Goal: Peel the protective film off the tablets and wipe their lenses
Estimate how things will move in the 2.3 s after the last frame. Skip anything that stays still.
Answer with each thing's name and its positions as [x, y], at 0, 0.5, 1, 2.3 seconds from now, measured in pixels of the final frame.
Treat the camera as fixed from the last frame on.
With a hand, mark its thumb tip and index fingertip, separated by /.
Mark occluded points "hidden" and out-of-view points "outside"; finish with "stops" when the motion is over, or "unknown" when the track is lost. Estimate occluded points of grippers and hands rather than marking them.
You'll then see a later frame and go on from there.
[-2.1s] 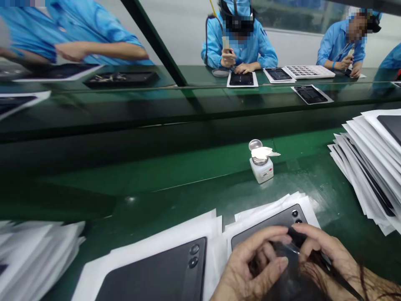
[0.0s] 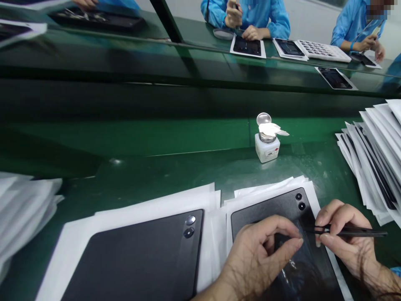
black tweezers: [347, 232] [334, 208] [329, 202] [349, 233]
clear plastic film: [292, 258] [292, 269] hidden [294, 268]
left hand: [295, 243]/[295, 244] [296, 252]/[298, 249] [304, 264]/[303, 262] [296, 247]/[296, 248]
right hand: [319, 239]/[333, 238] [326, 213]/[328, 213] [326, 201]/[327, 208] [321, 240]/[333, 241]

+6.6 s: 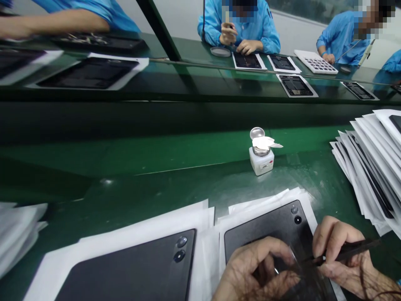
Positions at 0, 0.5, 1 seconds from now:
black tweezers: [341, 253] [344, 254] [352, 249]
right hand: [324, 276]/[330, 269] [319, 279]/[329, 272] [331, 268]/[343, 257]

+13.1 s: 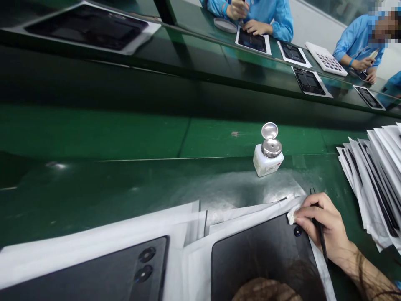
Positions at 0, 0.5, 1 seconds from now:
black tweezers: [320, 227] [319, 242] [325, 193]
small white wiping cloth: [293, 215] [291, 232] [297, 165]
right hand: [299, 219]/[295, 219] [297, 236]/[294, 240] [301, 171]/[297, 173]

